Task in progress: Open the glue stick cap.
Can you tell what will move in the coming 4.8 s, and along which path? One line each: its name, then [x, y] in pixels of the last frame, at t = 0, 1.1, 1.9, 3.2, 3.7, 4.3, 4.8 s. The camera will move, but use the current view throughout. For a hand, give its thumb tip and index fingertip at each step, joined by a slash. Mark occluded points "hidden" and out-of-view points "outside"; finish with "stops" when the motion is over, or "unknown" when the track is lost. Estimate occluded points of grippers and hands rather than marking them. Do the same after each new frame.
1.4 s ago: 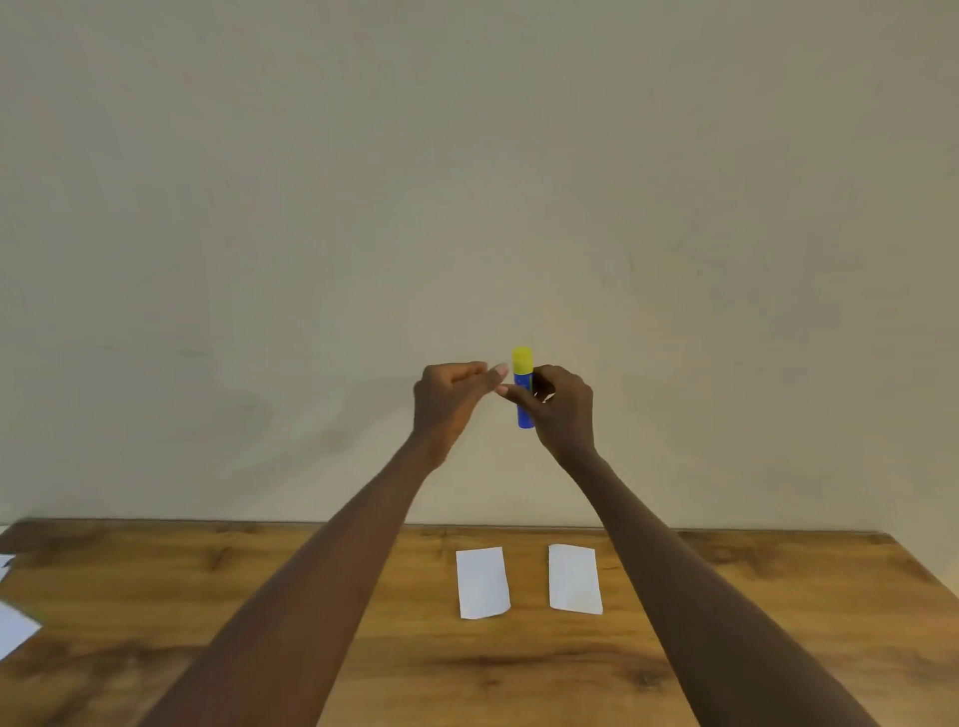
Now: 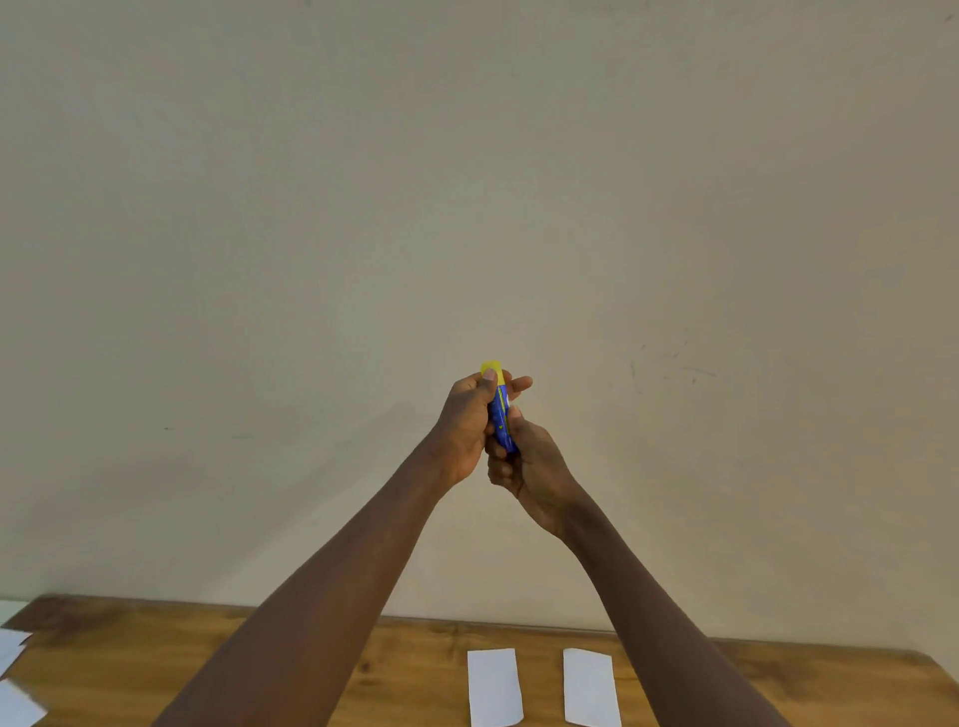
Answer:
blue glue stick: [502, 417] [532, 376] [526, 366] [530, 361] [536, 362] stops
yellow glue cap: [491, 370] [494, 360] [483, 348] [489, 335] [493, 331] stops
left hand: [493, 369]/[516, 384] [543, 363]/[524, 366] [528, 356]/[509, 348] [534, 345]/[518, 336] [537, 340]/[517, 326] [544, 346]/[526, 331] [542, 341]/[525, 327]
right hand: [509, 404]/[486, 436] [517, 399]/[515, 395] [534, 382]/[550, 371] [540, 387]/[560, 360] [531, 383]/[568, 353] [534, 388]/[578, 358] [545, 391]/[573, 361]

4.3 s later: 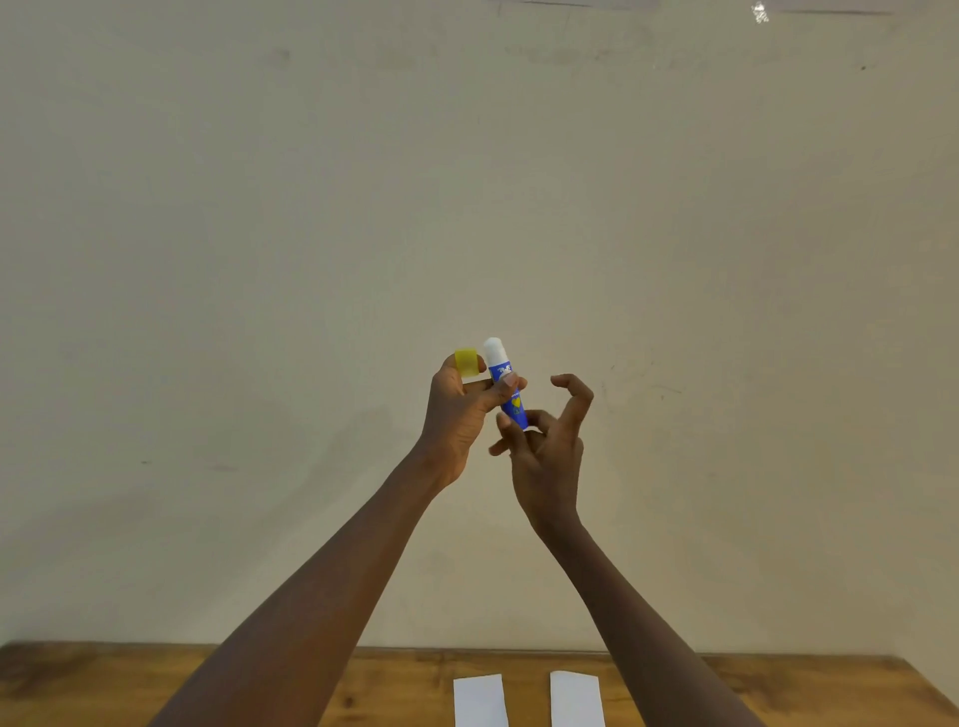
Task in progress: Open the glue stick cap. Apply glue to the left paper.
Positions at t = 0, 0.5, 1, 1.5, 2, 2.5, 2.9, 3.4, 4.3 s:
blue glue stick: [508, 387] [505, 386] [512, 378] [510, 377] [512, 400] [508, 413] [498, 512] [506, 611] [487, 693]
yellow glue cap: [466, 361] [466, 358] [470, 354] [471, 356] [469, 373] [469, 397] [466, 497] [449, 621] [415, 695]
white paper piece: [479, 703] [479, 703] [479, 703] [479, 703] [479, 703] [479, 703] [479, 703] [479, 703] [471, 724]
left hand: [511, 369]/[494, 356] [509, 366]/[492, 353] [513, 362]/[497, 350] [515, 366]/[500, 353] [519, 386]/[491, 369] [517, 406]/[486, 392] [508, 510]/[484, 501] [464, 650]/[454, 631] [453, 717]/[410, 672]
right hand: [504, 411]/[543, 381] [514, 412]/[538, 383] [518, 403]/[531, 385] [516, 402]/[553, 384] [494, 430]/[531, 392] [501, 437]/[537, 397] [502, 528]/[495, 496] [506, 641]/[495, 609] outside/[472, 678]

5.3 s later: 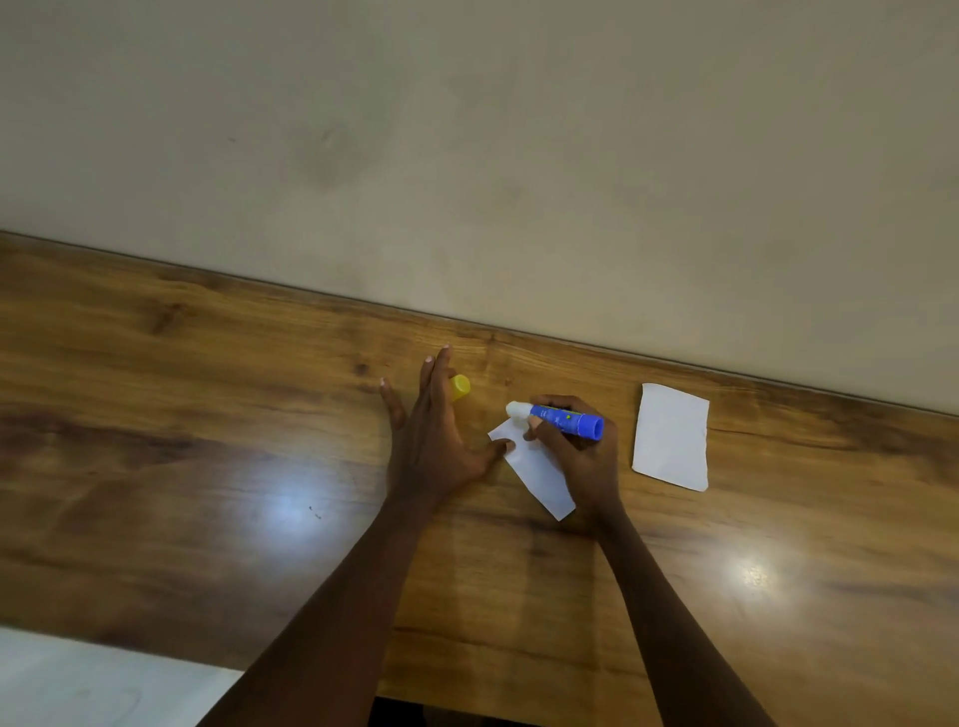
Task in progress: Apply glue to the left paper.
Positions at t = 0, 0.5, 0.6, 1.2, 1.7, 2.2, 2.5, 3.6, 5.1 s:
blue glue stick: [559, 420] [540, 429] [539, 428] [572, 412] [586, 406] [614, 473] [661, 446] [536, 426] [606, 452]
white paper piece: [541, 469] [538, 471] [537, 470] [548, 461] [547, 457] [548, 456] [575, 430] [526, 455] [532, 449]
right hand: [532, 418]/[533, 404] [519, 434]/[518, 436] [518, 434]/[520, 433] [546, 416]/[554, 403] [566, 404]/[576, 386] [564, 467]/[621, 439] [593, 433]/[642, 402] [499, 423]/[506, 428] [558, 446]/[612, 425]

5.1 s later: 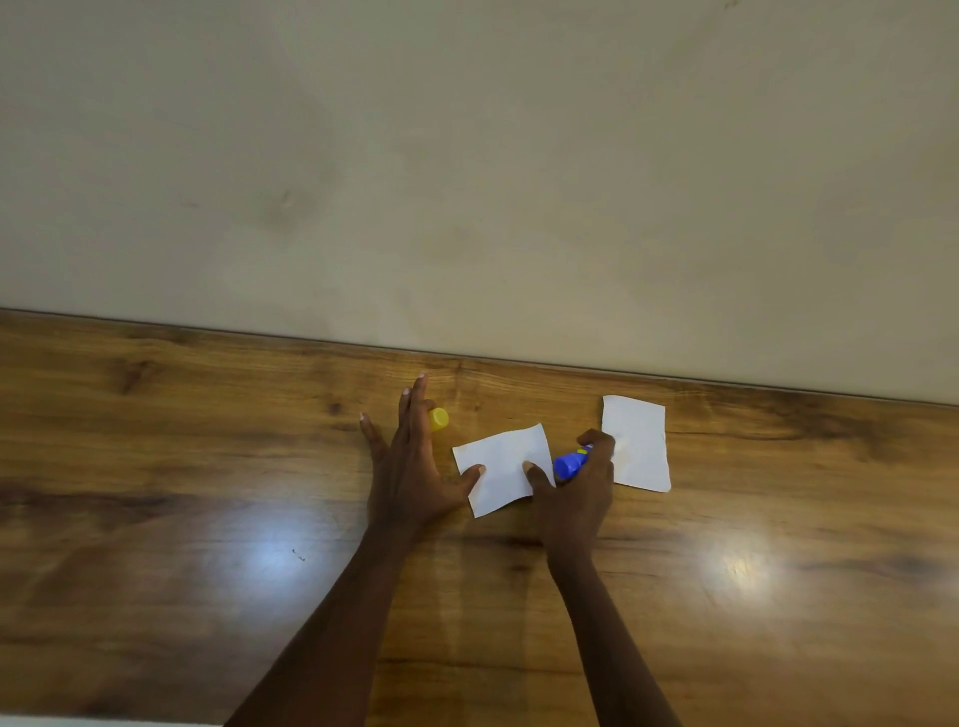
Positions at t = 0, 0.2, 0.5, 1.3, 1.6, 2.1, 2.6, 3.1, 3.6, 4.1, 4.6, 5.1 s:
blue glue stick: [574, 463] [578, 473] [591, 475] [632, 433] [573, 376] [557, 439] [520, 468] [522, 463] [554, 450] [592, 510] [608, 412] [569, 426]
yellow glue cap: [439, 418] [439, 417] [439, 418] [436, 418] [432, 415] [438, 417] [442, 444] [437, 441] [437, 440] [443, 444] [435, 443] [443, 444]
white paper piece: [505, 468] [503, 469] [508, 467] [522, 428] [525, 471] [511, 501] [503, 515] [505, 510] [514, 503] [516, 499] [527, 448] [513, 483]
left hand: [487, 459]/[424, 373] [485, 460]/[421, 374] [487, 462]/[426, 377] [478, 443]/[417, 375] [478, 440]/[413, 373] [487, 460]/[421, 373] [494, 487]/[423, 388] [492, 489]/[423, 392] [490, 490]/[420, 391] [489, 491]/[429, 393] [477, 466]/[427, 395] [483, 490]/[433, 394]
right hand: [529, 462]/[578, 437] [525, 466]/[580, 443] [525, 463]/[596, 446] [578, 433]/[618, 406] [547, 418]/[543, 373] [524, 423]/[528, 410] [500, 466]/[499, 456] [499, 463]/[500, 462] [543, 446]/[549, 433] [535, 509]/[586, 482] [572, 432]/[586, 387] [536, 431]/[550, 407]

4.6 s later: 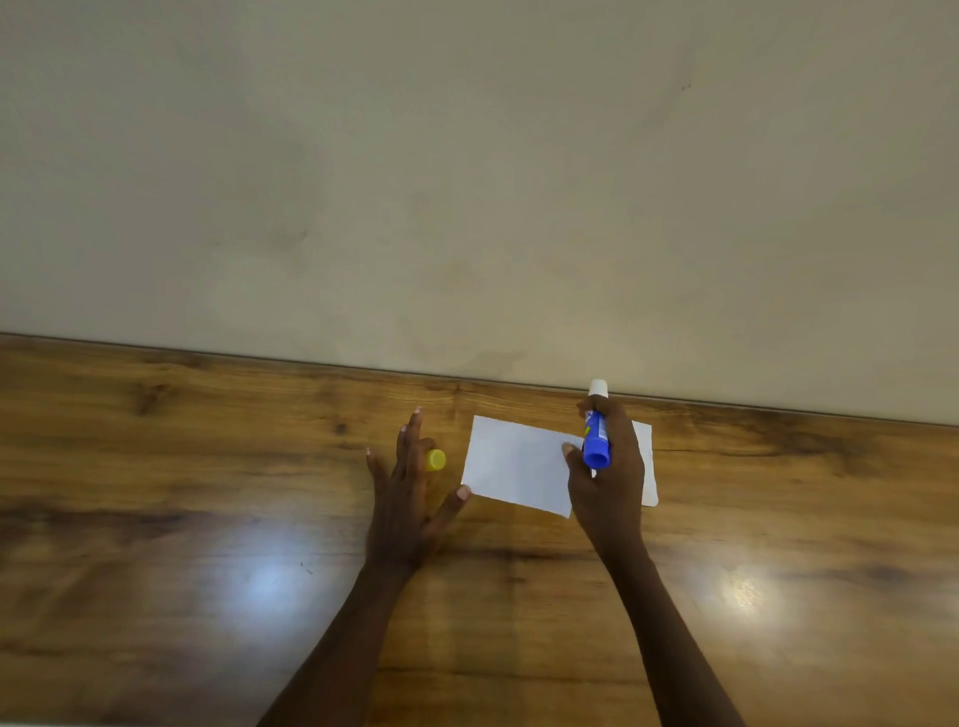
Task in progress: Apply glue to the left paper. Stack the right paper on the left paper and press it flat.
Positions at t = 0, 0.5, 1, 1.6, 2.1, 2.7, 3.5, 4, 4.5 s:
blue glue stick: [596, 429] [561, 443] [501, 487] [536, 479] [567, 464] [582, 461] [796, 488] [826, 503] [821, 505]
yellow glue cap: [436, 459] [443, 460] [444, 459] [444, 461] [445, 461] [443, 458] [651, 438] [731, 494] [735, 496]
white paper piece: [521, 465] [509, 499] [504, 507] [504, 503] [513, 499] [509, 499] [492, 499] stops
left hand: [476, 481]/[428, 414] [481, 505]/[434, 414] [485, 505]/[428, 413] [481, 504]/[436, 415] [481, 504]/[434, 415] [475, 498]/[428, 412] [663, 444]/[656, 415] [745, 498]/[733, 452] [711, 479]/[687, 424]
right hand: [564, 448]/[575, 406] [530, 448]/[543, 425] [485, 487]/[488, 485] [517, 475]/[526, 465] [552, 459]/[560, 450] [580, 459]/[589, 438] [768, 491]/[793, 469] [791, 513]/[809, 493] [848, 532]/[881, 498]

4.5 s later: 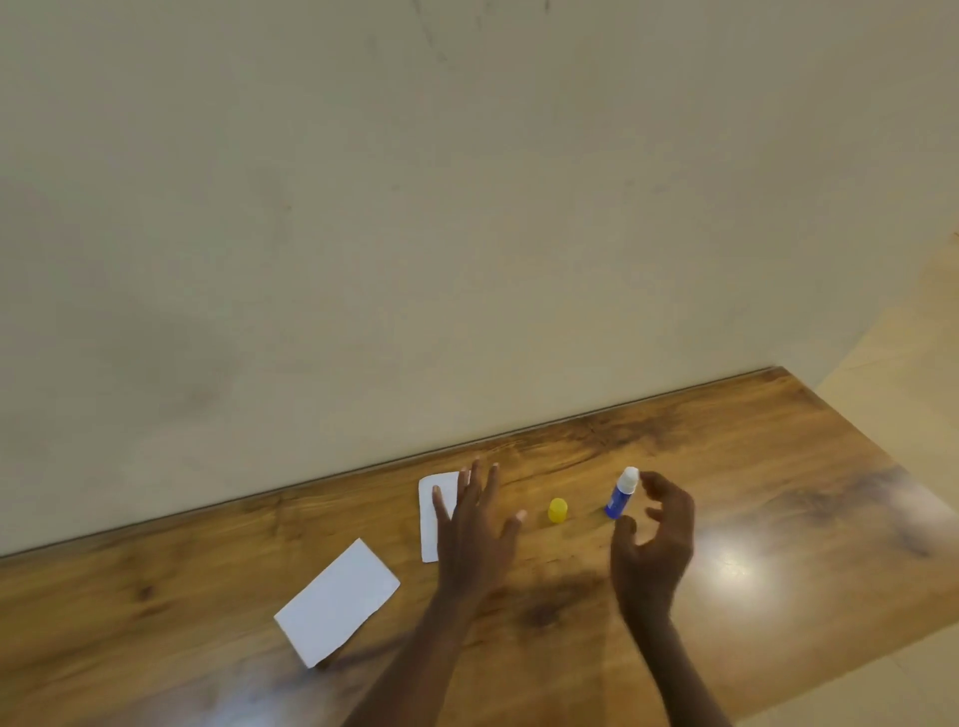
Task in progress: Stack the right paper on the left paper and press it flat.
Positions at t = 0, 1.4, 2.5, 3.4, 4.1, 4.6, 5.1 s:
white paper piece: [337, 603] [310, 604] [395, 610] [388, 621] [401, 626] [410, 629] hidden
white paper piece: [435, 514] [355, 570] [385, 553] [383, 572] [375, 578] [379, 582] [382, 583]
left hand: [521, 504]/[492, 458] [276, 590]/[275, 551] [327, 560]/[341, 534] [330, 579]/[318, 579] [327, 587]/[310, 595] [320, 575]/[316, 583] [359, 579]/[364, 533]
right hand: [627, 514]/[639, 474] [365, 529]/[336, 528] [402, 523]/[384, 512] [402, 558]/[414, 541] [401, 562]/[411, 546] [397, 564]/[410, 552] [398, 569]/[385, 535]

